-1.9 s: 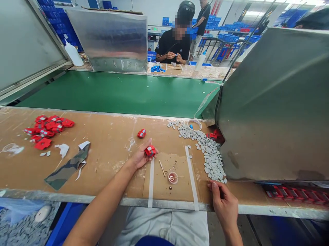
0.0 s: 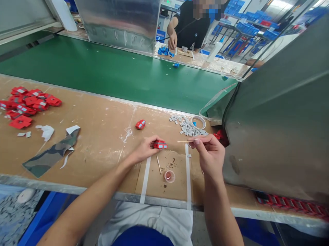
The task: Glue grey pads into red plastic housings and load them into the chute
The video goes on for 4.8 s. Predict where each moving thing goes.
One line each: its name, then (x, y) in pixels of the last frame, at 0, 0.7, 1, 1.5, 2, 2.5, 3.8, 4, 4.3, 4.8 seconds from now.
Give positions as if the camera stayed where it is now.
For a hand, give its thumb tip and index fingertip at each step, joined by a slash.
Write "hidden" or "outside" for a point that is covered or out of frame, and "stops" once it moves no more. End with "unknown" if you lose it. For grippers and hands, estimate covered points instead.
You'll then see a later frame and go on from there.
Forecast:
red plastic housing: (159, 144) (161, 148) (162, 148) (161, 148) (161, 147) (160, 145) (171, 147) stops
thin wooden glue stick: (186, 141) (169, 144) (169, 145) (168, 145) (179, 173) (175, 177) stops
small grey pad: hidden hidden hidden hidden hidden (201, 141) (177, 144) (176, 145) (175, 146) (174, 147)
left hand: (164, 150)/(164, 144) (162, 151)/(160, 149) (161, 151)/(160, 149) (161, 151)/(161, 150) (162, 151)/(161, 146) (163, 149)/(161, 145) (172, 151)/(174, 144) (172, 152)/(175, 145) (172, 152)/(174, 145) (170, 150)/(173, 147)
right hand: (194, 141)/(195, 146) (173, 143)/(174, 148) (173, 144)/(174, 149) (172, 143)/(174, 149) (185, 171)/(185, 174) (202, 143)/(202, 143) (178, 144)/(176, 145) (176, 145)/(175, 146) (176, 145)/(175, 147) (176, 148)/(174, 150)

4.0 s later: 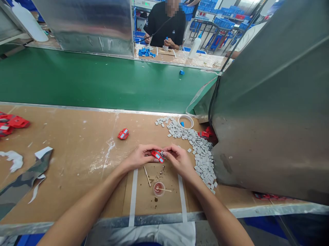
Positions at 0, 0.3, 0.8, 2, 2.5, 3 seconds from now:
left hand: (158, 161)/(162, 152) (158, 161)/(161, 153) (157, 159)/(160, 155) (155, 155)/(157, 152) (157, 153)/(157, 152) (156, 154)/(154, 156)
right hand: (162, 153)/(161, 154) (162, 153)/(162, 155) (163, 156)/(160, 159) (160, 155)/(158, 150) stops

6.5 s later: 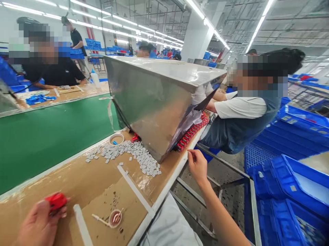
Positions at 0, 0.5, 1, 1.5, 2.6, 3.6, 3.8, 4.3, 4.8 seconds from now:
red plastic housing: hidden (79, 204) (67, 206) (68, 202) (83, 201) stops
thin wooden glue stick: (119, 215) (119, 215) (116, 221) (120, 213) (96, 186) (96, 187) (108, 194) (121, 219) (121, 219)
right hand: (188, 153)/(186, 153) (123, 213)/(118, 203) (113, 225)/(111, 231) (119, 211)/(123, 212) (94, 184)/(101, 186) (92, 186)/(98, 189) (106, 190)/(112, 192) (122, 204)/(115, 196) (128, 161)/(127, 162)

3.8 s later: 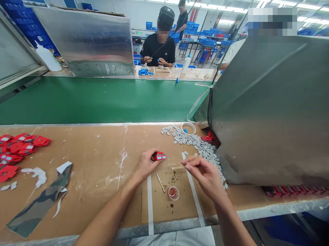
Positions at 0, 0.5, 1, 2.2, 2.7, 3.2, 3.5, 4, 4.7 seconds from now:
red plastic housing: (159, 156) (158, 156) (158, 156) (167, 162) (167, 164) (167, 165) (166, 164) (168, 169) (169, 156)
thin wooden glue stick: (178, 167) (178, 193) stops
small grey pad: hidden hidden (189, 151) (178, 155) (172, 161) (172, 163) (170, 162) hidden hidden
left hand: (162, 159)/(161, 156) (162, 159)/(161, 155) (162, 159)/(161, 155) (170, 168)/(169, 157) (170, 168)/(170, 160) (167, 168)/(170, 161) (166, 166)/(168, 159) (166, 167)/(170, 164) (167, 162)/(168, 158)
right hand: (184, 165)/(185, 169) (184, 185)/(180, 173) (191, 151)/(189, 151) (179, 154)/(176, 155) (171, 160)/(173, 163) (173, 164)/(170, 167) (171, 162)/(169, 162) (171, 167)/(172, 169) (169, 162)/(168, 156)

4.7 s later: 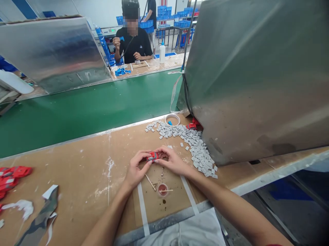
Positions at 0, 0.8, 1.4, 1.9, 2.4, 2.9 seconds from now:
red plastic housing: (153, 156) (152, 159) (149, 157) (151, 158) (278, 175) (276, 148)
right hand: (153, 162)/(152, 156) (153, 163)/(151, 158) (155, 158)/(154, 158) (154, 158)/(157, 161) (302, 184)/(296, 190) (292, 157)/(291, 156)

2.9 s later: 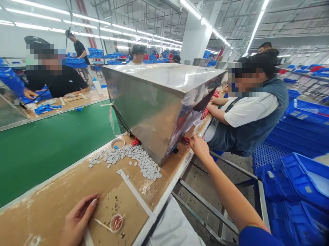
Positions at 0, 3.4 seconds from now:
left hand: (97, 200)/(98, 196) (99, 189)/(92, 191)
right hand: (190, 142)/(190, 142) (155, 111)/(153, 117)

